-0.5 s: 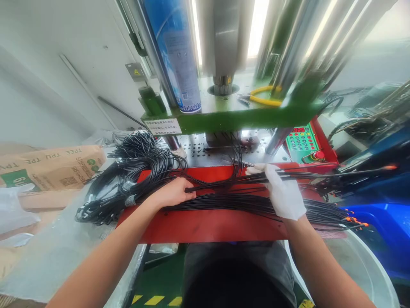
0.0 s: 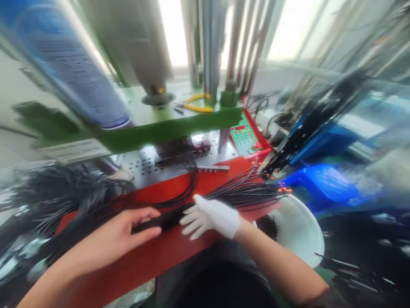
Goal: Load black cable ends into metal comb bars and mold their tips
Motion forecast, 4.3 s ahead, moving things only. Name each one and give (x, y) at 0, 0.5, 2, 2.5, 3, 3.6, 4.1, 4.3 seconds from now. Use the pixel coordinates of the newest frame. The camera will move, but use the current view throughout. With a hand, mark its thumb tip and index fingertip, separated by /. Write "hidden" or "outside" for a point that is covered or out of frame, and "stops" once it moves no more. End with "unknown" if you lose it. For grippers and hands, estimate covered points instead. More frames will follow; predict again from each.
black cable bunch with orange tips: (172, 219) (244, 221) (213, 225) (191, 218) (189, 219) (200, 223) (204, 221) (209, 219)
metal comb bar: (213, 169) (213, 169) (213, 169) (204, 169) (225, 174) (219, 169) (215, 173) (210, 173)
right hand: (196, 191)/(188, 212) (258, 167)/(242, 178) (210, 207)/(200, 193) (208, 175)/(213, 166) (234, 181)/(236, 178) (227, 181)/(217, 175) (222, 182)/(211, 173) (221, 184)/(211, 173)

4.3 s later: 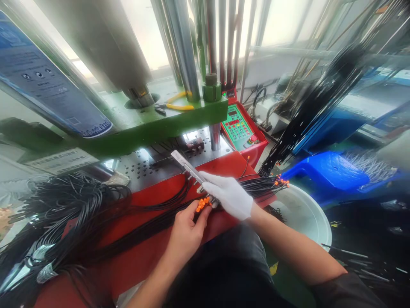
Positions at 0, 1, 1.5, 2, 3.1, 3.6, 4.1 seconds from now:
black cable bunch with orange tips: (197, 219) (194, 227) (192, 232) hidden (190, 237) stops
metal comb bar: (194, 174) (193, 175) (189, 177) (187, 180) (189, 185) (194, 185) (191, 188)
left hand: (210, 207)/(208, 215) (203, 208)/(206, 216) (200, 209)/(204, 219) unknown
right hand: (205, 184)/(198, 173) (204, 185)/(194, 176) (203, 189)/(194, 177) (203, 193)/(196, 178) (202, 195)/(193, 183) (205, 196)/(196, 182) (205, 199)/(194, 187)

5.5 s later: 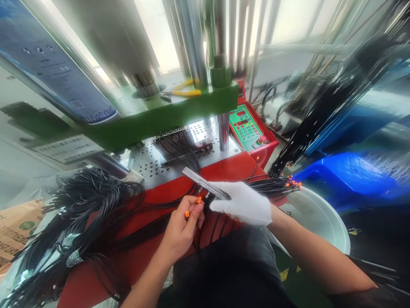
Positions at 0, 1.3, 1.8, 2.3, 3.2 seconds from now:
black cable bunch with orange tips: (206, 231) (206, 231) (204, 233) (203, 233) (223, 197)
metal comb bar: (211, 188) (213, 186) (208, 191) (208, 195) (224, 167)
left hand: (200, 206)/(203, 208) (180, 198)/(187, 207) (194, 206)/(194, 208) (197, 207)/(193, 210) (181, 145)/(189, 151)
right hand: (212, 206)/(207, 200) (215, 203)/(207, 187) (211, 211)/(200, 184) (212, 215)/(202, 183) (224, 173)/(218, 166)

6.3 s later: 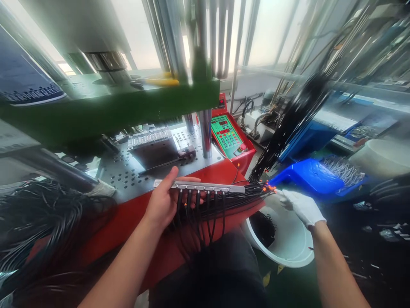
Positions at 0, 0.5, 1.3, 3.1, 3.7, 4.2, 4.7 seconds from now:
black cable bunch with orange tips: (186, 235) (186, 235) (186, 235) (186, 235) (186, 235) (186, 235) (172, 231)
metal comb bar: (183, 181) (183, 181) (183, 181) (183, 181) (183, 181) (183, 181) (164, 203)
metal comb bar: (205, 187) (210, 180) (211, 169) (185, 166) (199, 161) (185, 179) (184, 178)
black cable bunch with molded tips: (205, 222) (199, 210) (196, 207) hidden hidden hidden hidden
left hand: (178, 169)/(198, 178) (204, 191)/(210, 194) (206, 214)/(213, 224) unknown
right hand: (284, 190)/(278, 195) (220, 191)/(225, 209) (219, 188)/(217, 202) (200, 167)/(219, 181) (209, 170)/(218, 180) (191, 185)/(200, 178) (207, 196)/(210, 193)

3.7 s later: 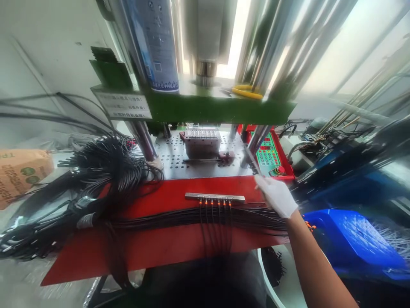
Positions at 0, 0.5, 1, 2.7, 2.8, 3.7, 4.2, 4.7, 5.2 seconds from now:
black cable bunch with orange tips: (216, 228) (216, 228) (218, 221) (208, 165) (209, 167) (217, 172) (216, 171) (214, 173) (211, 169)
metal comb bar: (256, 167) (228, 178) (231, 176) (231, 176) (231, 176) hidden hidden hidden hidden
right hand: (256, 178)/(258, 191) (227, 185)/(235, 182) (241, 202)/(243, 200) unknown

